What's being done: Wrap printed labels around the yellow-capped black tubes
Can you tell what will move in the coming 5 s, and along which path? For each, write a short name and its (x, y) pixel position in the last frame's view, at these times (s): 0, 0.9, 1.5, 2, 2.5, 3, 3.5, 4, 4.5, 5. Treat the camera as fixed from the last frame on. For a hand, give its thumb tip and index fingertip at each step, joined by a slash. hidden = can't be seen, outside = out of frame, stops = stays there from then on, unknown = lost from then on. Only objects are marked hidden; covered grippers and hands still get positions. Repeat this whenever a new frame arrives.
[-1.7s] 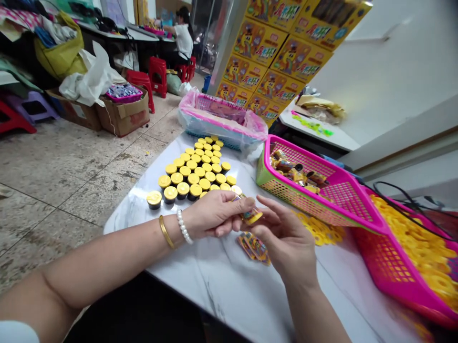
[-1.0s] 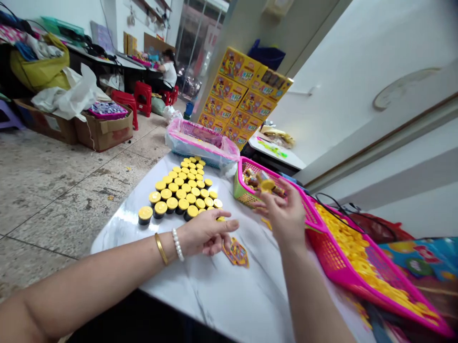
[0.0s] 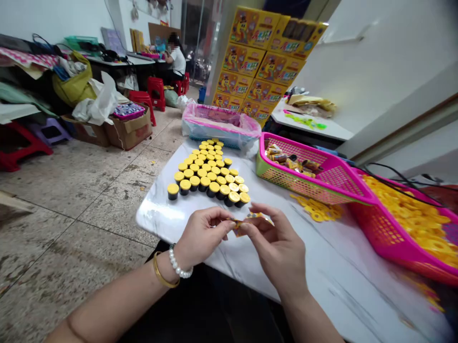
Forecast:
yellow-capped black tube: (172, 191) (172, 191) (172, 191) (172, 192) (192, 201) (211, 204) (210, 217) (239, 187) (243, 199) (237, 197)
printed yellow label sleeve: (240, 223) (219, 228) (184, 223) (159, 214) (175, 204) (194, 206) (200, 215) (237, 186) (240, 198) (236, 196)
left hand: (240, 220)/(237, 223) (208, 229)/(213, 237) (184, 221)/(185, 222) (154, 210)/(159, 212) (170, 203)/(169, 205) (189, 197)/(192, 205) (215, 226)/(210, 212) (256, 173)/(244, 175) (250, 189)/(240, 198) (247, 205)/(243, 197)
right hand: (245, 219)/(248, 206) (213, 220)/(213, 235) (184, 221)/(189, 227) (177, 191)/(168, 184) (191, 204)/(194, 194) (208, 209)/(214, 201) (213, 229)/(217, 215) (257, 197)/(257, 188) (244, 203)/(248, 195) (245, 196)/(242, 208)

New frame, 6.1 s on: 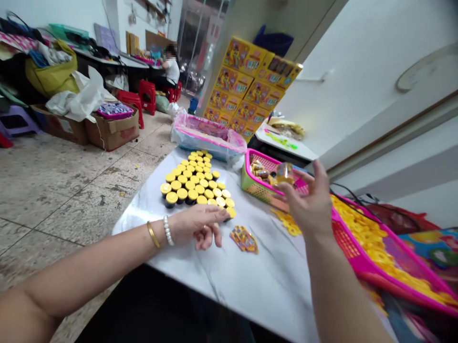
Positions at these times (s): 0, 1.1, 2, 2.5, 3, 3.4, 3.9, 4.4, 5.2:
yellow-capped black tube: (230, 213) (230, 213) (230, 213) (230, 213) (230, 213) (230, 213) (229, 236) (211, 253) (209, 261)
printed yellow label sleeve: hidden (236, 241) (190, 257) (188, 259) (181, 260) (177, 266) (186, 253) (189, 247) (190, 253)
left hand: (233, 212)/(231, 222) (206, 262)/(199, 262) (183, 261)/(186, 261) (185, 260)/(182, 257) (176, 260)/(175, 267) (177, 259)/(173, 267) (184, 246)/(183, 251) (189, 243)/(184, 245) (191, 246)/(184, 250)

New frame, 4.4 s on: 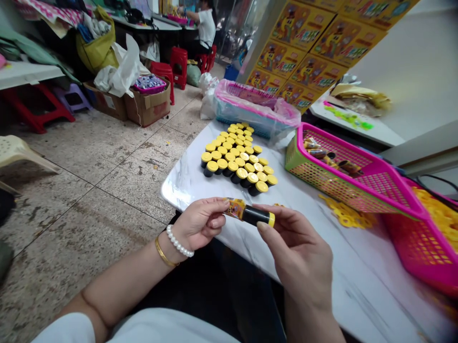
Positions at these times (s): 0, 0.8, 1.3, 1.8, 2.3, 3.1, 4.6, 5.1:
yellow-capped black tube: (258, 217) (255, 224) (254, 226) (309, 184) (298, 192) (300, 185) (346, 168) hidden
printed yellow label sleeve: (235, 209) (237, 213) (236, 218) (300, 182) (293, 190) (295, 185) (343, 168) hidden
left hand: (235, 205)/(230, 207) (239, 207)/(231, 210) (236, 208)/(227, 211) (333, 203)/(321, 189) (317, 186)/(295, 189) (309, 184)/(298, 179) (304, 176)/(292, 197) (299, 202)/(283, 206)
right hand: (260, 219)/(263, 209) (253, 227)/(261, 218) (250, 232)/(260, 219) (310, 201)/(329, 181) (296, 200)/(303, 187) (300, 193)/(306, 186) (347, 166)/(356, 161) (289, 214)/(286, 217)

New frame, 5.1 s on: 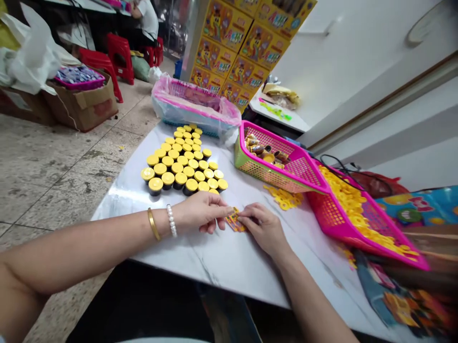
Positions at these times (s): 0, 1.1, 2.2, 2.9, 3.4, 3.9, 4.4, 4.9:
yellow-capped black tube: (222, 187) (222, 187) (222, 187) (237, 192) (238, 198) (243, 197) (241, 200) (229, 199)
printed yellow label sleeve: (235, 214) (239, 201) (216, 173) (222, 185) (227, 192) (228, 191) (229, 193) (223, 194)
left hand: (240, 211)/(228, 216) (231, 191)/(227, 207) (222, 173)/(218, 178) (225, 180)/(220, 183) (233, 183)/(223, 196) (226, 183)/(220, 190) (232, 187)/(222, 191) (245, 197)/(230, 191)
right hand: (238, 216)/(236, 219) (250, 192)/(243, 208) (225, 197)/(225, 194) (239, 197)/(241, 186) (238, 203)/(245, 193) (243, 198)/(248, 191) (238, 203)/(247, 196) (236, 207)/(242, 190)

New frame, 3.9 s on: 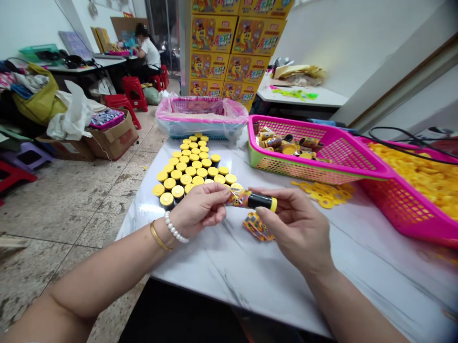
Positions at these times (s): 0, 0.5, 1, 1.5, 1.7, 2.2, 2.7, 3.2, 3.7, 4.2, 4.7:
yellow-capped black tube: (262, 202) (260, 206) (245, 206) (241, 205) (239, 204) (243, 208) (241, 223) hidden hidden hidden hidden
printed yellow label sleeve: (239, 198) (240, 200) (232, 202) (237, 203) (236, 203) (241, 207) (238, 223) hidden hidden hidden hidden
printed yellow label sleeve: hidden hidden hidden hidden hidden hidden hidden hidden (259, 217) (250, 222) (226, 235)
printed yellow label sleeve: hidden hidden hidden hidden hidden hidden hidden hidden hidden (250, 232) (230, 244)
left hand: (235, 190)/(230, 198) (241, 193)/(232, 199) (255, 203)/(242, 197) (251, 198)/(242, 196) (254, 206)/(243, 205) (250, 199)/(240, 207) (248, 193)/(238, 225) (252, 209)/(243, 219) (255, 218)/(244, 224) (227, 223)/(224, 231) (226, 223)/(223, 229)
right hand: (256, 204)/(262, 195) (252, 211)/(261, 200) (250, 215)/(253, 195) (246, 216)/(249, 202) (247, 217)/(250, 204) (249, 218)/(248, 198) (245, 228)/(244, 221) (277, 196)/(275, 189) (269, 217)/(265, 216) (251, 218)/(250, 238) (230, 234)/(230, 244)

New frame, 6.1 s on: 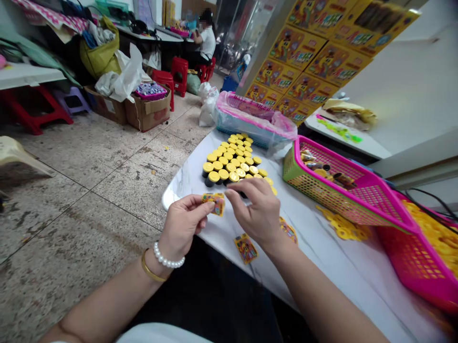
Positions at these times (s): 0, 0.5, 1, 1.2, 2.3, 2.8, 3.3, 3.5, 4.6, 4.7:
yellow-capped black tube: (233, 178) (230, 185) (246, 195) (244, 198) (231, 206) (249, 200) (273, 205) (276, 210) (345, 167) (339, 168)
printed yellow label sleeve: (214, 203) (204, 192) (228, 193) (231, 196) (229, 202) (249, 198) (277, 200) (282, 203) (349, 163) (340, 168)
left hand: (222, 203)/(214, 204) (206, 190)/(204, 191) (228, 188)/(224, 190) (233, 189)/(228, 196) (242, 204)/(238, 203) (269, 193)/(259, 197) (292, 187)/(276, 198) (295, 186)/(275, 204) (283, 186)/(272, 199) (271, 194)/(263, 202)
right hand: (225, 189)/(225, 193) (226, 188)/(225, 177) (248, 194)/(249, 189) (246, 198)/(253, 193) (236, 213)/(238, 202) (254, 209)/(258, 198) (286, 207)/(279, 195) (290, 208)/(290, 205) (339, 176)/(362, 162) (336, 182)/(355, 169)

